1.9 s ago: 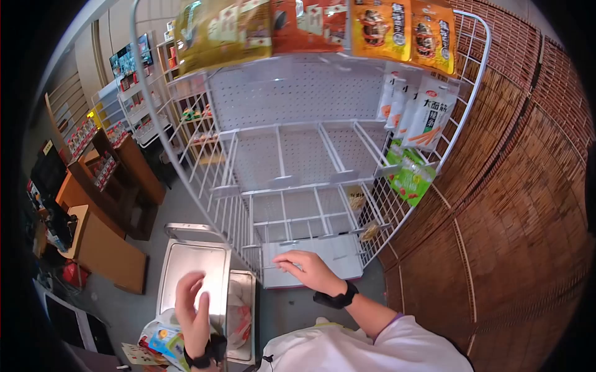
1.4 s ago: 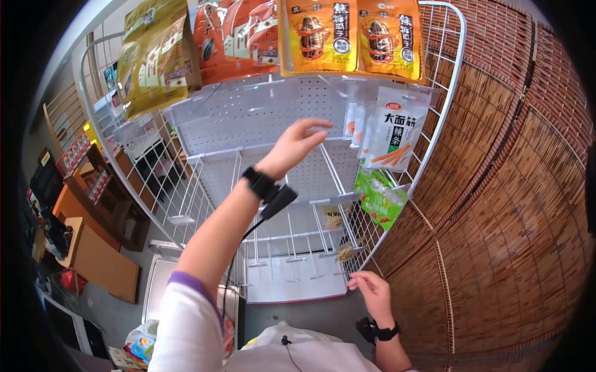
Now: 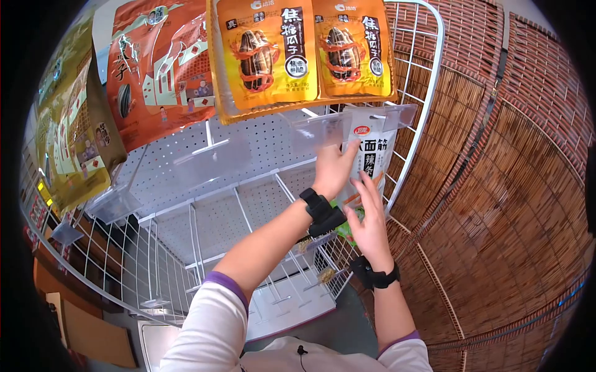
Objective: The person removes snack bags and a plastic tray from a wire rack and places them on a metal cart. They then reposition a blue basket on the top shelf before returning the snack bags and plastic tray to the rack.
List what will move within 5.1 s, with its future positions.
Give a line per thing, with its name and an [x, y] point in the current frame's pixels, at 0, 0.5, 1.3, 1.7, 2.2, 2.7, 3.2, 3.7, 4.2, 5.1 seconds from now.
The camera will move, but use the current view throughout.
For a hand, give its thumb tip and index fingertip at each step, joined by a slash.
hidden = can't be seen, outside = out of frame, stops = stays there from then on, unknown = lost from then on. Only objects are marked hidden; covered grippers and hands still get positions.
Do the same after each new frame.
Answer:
bunch of white spicy-strip snack bags: [369, 153] [392, 181] [322, 349] outside hidden hidden hidden outside hidden hidden
left hand: [358, 143]/[352, 145] [382, 159]/[380, 162] outside outside unknown
right hand: [348, 208]/[356, 182] [416, 243]/[423, 226] [339, 357]/[307, 326] outside unknown

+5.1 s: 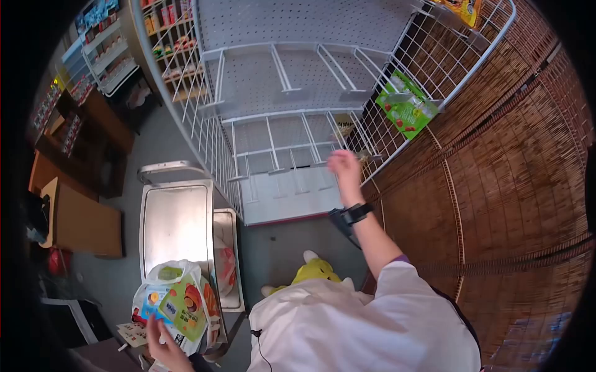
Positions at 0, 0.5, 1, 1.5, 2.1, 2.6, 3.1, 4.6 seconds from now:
bunch of white spicy-strip snack bags: [202, 341] [255, 321] stops
bunch of green plum snack bags: [406, 104] [406, 104] [406, 104] [407, 112] [414, 122] [421, 148] [360, 190] outside
left hand: [159, 324]/[153, 315] [352, 193]/[333, 162] [398, 111]/[371, 90] [403, 99]/[398, 92] [411, 107]/[408, 103] [416, 136]/[413, 135] [348, 181]/[346, 186] outside
right hand: [333, 158]/[333, 153] [411, 156]/[412, 155] [421, 190]/[421, 188] [413, 193]/[413, 190] [427, 142]/[424, 139] [434, 164]/[433, 161] [384, 183]/[371, 164] [239, 271]/[235, 274]

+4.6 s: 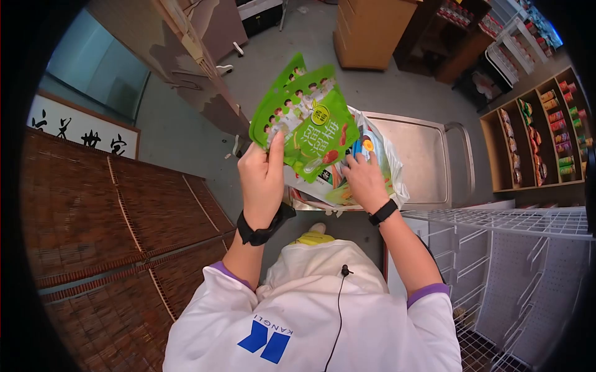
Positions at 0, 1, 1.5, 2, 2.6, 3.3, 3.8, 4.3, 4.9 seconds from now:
bunch of green plum snack bags: [305, 121] [325, 139] [345, 138] stops
clear bag of nuts: [413, 304] [413, 304] [413, 304] [413, 304] [413, 304] [447, 343] [441, 338] [432, 349] [413, 325]
left hand: [280, 137]/[281, 142] [335, 163]/[321, 165] [353, 139]/[341, 139] [441, 297]/[444, 292] [424, 328]/[430, 323] [422, 332]/[429, 328] [417, 335]/[424, 329] [423, 335]/[428, 331] [433, 348]/[431, 337]
right hand: [352, 175]/[349, 171] [358, 190]/[357, 186] [424, 267]/[428, 261] [418, 350]/[418, 348] [448, 342]/[461, 340] [441, 340]/[440, 335] [438, 336]/[438, 334] [427, 347]/[428, 346] [410, 343]/[412, 340]

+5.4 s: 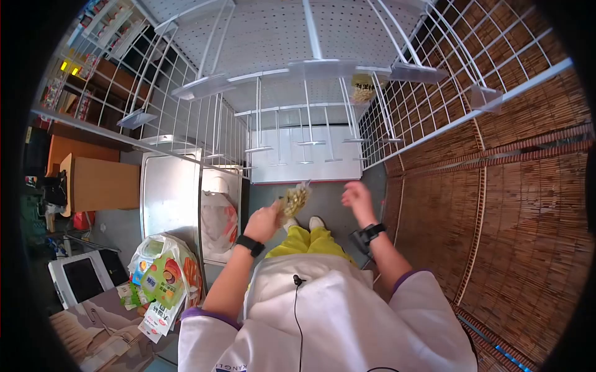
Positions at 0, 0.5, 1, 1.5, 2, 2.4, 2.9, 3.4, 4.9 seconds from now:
clear bag of nuts: [293, 201] [244, 258] [268, 279] [264, 262] [256, 259] [252, 257] [251, 260] [243, 269] [147, 188]
clear bag of nuts: [362, 89] [362, 89] [362, 105] [362, 124] [360, 147] [361, 156] [348, 170] [243, 253] [157, 192]
left hand: [279, 215]/[278, 209] [236, 264]/[236, 263] [263, 288]/[261, 286] [259, 273]/[257, 273] [250, 270]/[248, 269] [247, 267]/[245, 265] [246, 271]/[245, 269] [237, 274]/[236, 269] [146, 204]/[150, 203]
right hand: [346, 191]/[346, 186] [369, 97]/[363, 94] [347, 90]/[349, 79] [361, 96]/[363, 97] [380, 133]/[383, 134] [380, 149]/[383, 149] [365, 165]/[367, 165] [250, 251]/[249, 250] [330, 199]/[326, 189]

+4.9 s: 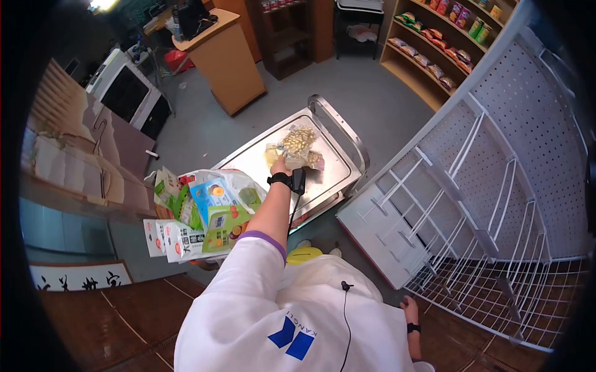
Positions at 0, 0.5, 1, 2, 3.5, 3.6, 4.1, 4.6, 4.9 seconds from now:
clear bag of nuts: [294, 143] [286, 144] stops
olive-gold sunflower seed bag: hidden hidden hidden hidden hidden hidden [326, 271] [303, 210] [255, 157]
left hand: [280, 152]/[280, 154] [292, 172]/[290, 169] [303, 168]/[305, 167] [342, 196]/[341, 191] [198, 222]/[203, 216] [211, 224]/[218, 216] [263, 268]/[271, 213] [292, 181]/[302, 176] [250, 139]/[254, 134]
right hand: [400, 304]/[404, 296] [375, 313]/[377, 311] [359, 310]/[363, 308] [426, 300]/[427, 291] unknown

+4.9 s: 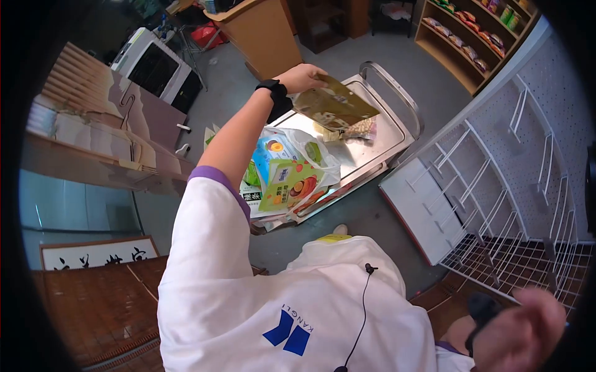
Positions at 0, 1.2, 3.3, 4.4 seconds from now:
olive-gold sunflower seed bag: [333, 104] [301, 116] [295, 109] [295, 109]
left hand: [326, 86]/[327, 83] [268, 105]/[276, 90] [239, 89]/[244, 77] [216, 178]/[221, 171]

